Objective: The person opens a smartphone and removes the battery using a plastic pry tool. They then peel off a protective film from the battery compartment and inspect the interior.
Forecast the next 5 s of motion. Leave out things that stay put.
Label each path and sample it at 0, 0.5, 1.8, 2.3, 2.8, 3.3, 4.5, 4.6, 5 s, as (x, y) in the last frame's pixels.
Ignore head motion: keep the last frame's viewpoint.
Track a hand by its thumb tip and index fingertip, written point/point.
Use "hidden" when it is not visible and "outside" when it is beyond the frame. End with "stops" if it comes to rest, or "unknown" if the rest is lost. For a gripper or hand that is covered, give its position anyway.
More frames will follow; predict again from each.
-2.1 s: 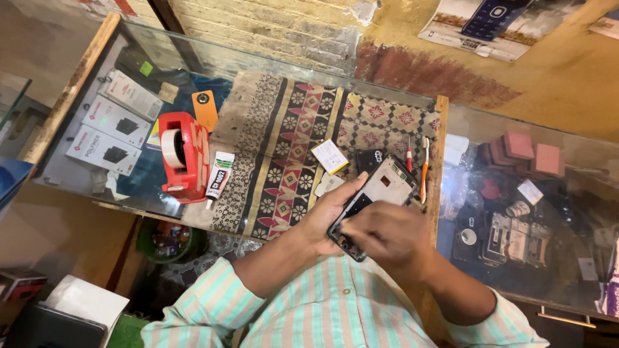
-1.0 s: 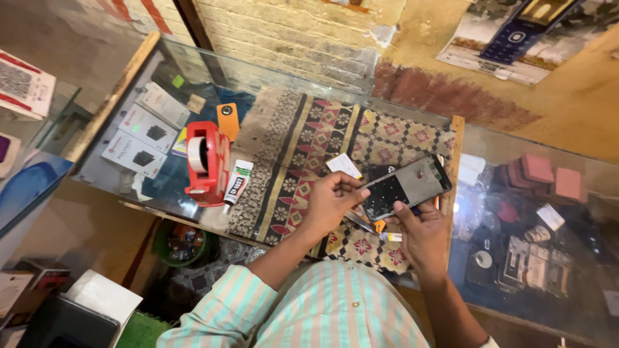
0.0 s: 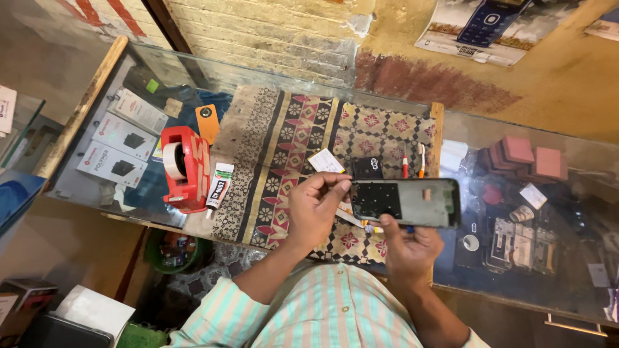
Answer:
opened black smartphone frame: (404, 202) (405, 201) (451, 209) (451, 205) (446, 196) (435, 190) (428, 186) (428, 188) (403, 202)
small blue pry tool: (410, 229) (411, 230) (453, 238) (452, 236) (448, 226) (441, 220) (433, 214) stops
left hand: (346, 184)/(349, 179) (356, 172)/(351, 169) (381, 198)/(380, 179) (378, 185)/(381, 174) (378, 193)/(379, 175) (369, 182)/(371, 173) (372, 198)/(368, 174) (372, 200)/(366, 176) (356, 169)/(356, 170)
right hand: (387, 215)/(392, 206) (386, 209)/(397, 203) (423, 220)/(436, 209) (422, 216)/(436, 206) (422, 211)/(428, 200) (416, 206)/(423, 195) (412, 203)/(417, 191) (410, 204)/(416, 192) (387, 208)/(404, 192)

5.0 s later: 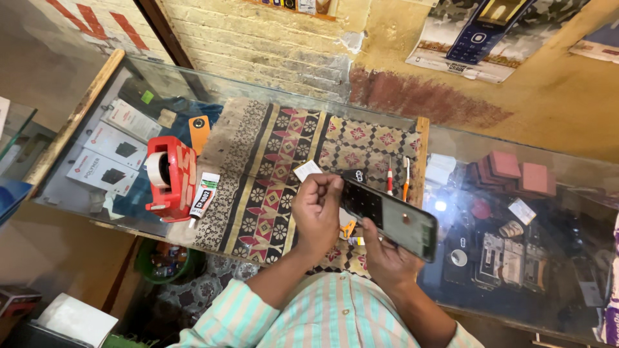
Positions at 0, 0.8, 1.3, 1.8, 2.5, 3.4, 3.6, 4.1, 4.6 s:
opened black smartphone frame: (385, 215) (409, 189) (412, 197) (414, 200) (417, 205) (414, 209) (405, 219) (390, 207) (403, 193)
small blue pry tool: (415, 226) (418, 218) (422, 227) (424, 230) (427, 235) (425, 237) (418, 248) (403, 235) (417, 221)
left hand: (339, 181)/(339, 182) (334, 190)/(333, 194) (352, 203)/(347, 186) (345, 204)/(347, 192) (346, 210)/(347, 195) (342, 201)/(347, 204) (349, 201)/(347, 200) (340, 196)/(336, 194) (327, 191)/(323, 193)
right hand: (369, 220)/(385, 205) (395, 204)/(401, 196) (397, 215)/(402, 204) (399, 218)/(406, 205) (400, 223)/(410, 210) (396, 223)/(406, 214) (388, 225)/(402, 216) (376, 214)/(388, 207) (391, 211)/(396, 202)

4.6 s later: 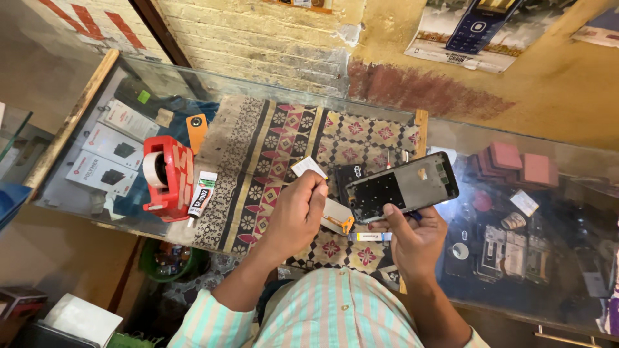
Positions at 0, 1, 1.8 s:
opened black smartphone frame: (401, 188) (394, 197) (396, 200)
small blue pry tool: (416, 216) (411, 224) (411, 228)
left hand: (324, 188)/(321, 189) (342, 193)/(335, 200) (339, 199)/(337, 200)
right hand: (390, 206)/(395, 196) (381, 219)/(385, 210) (381, 222)/(384, 213)

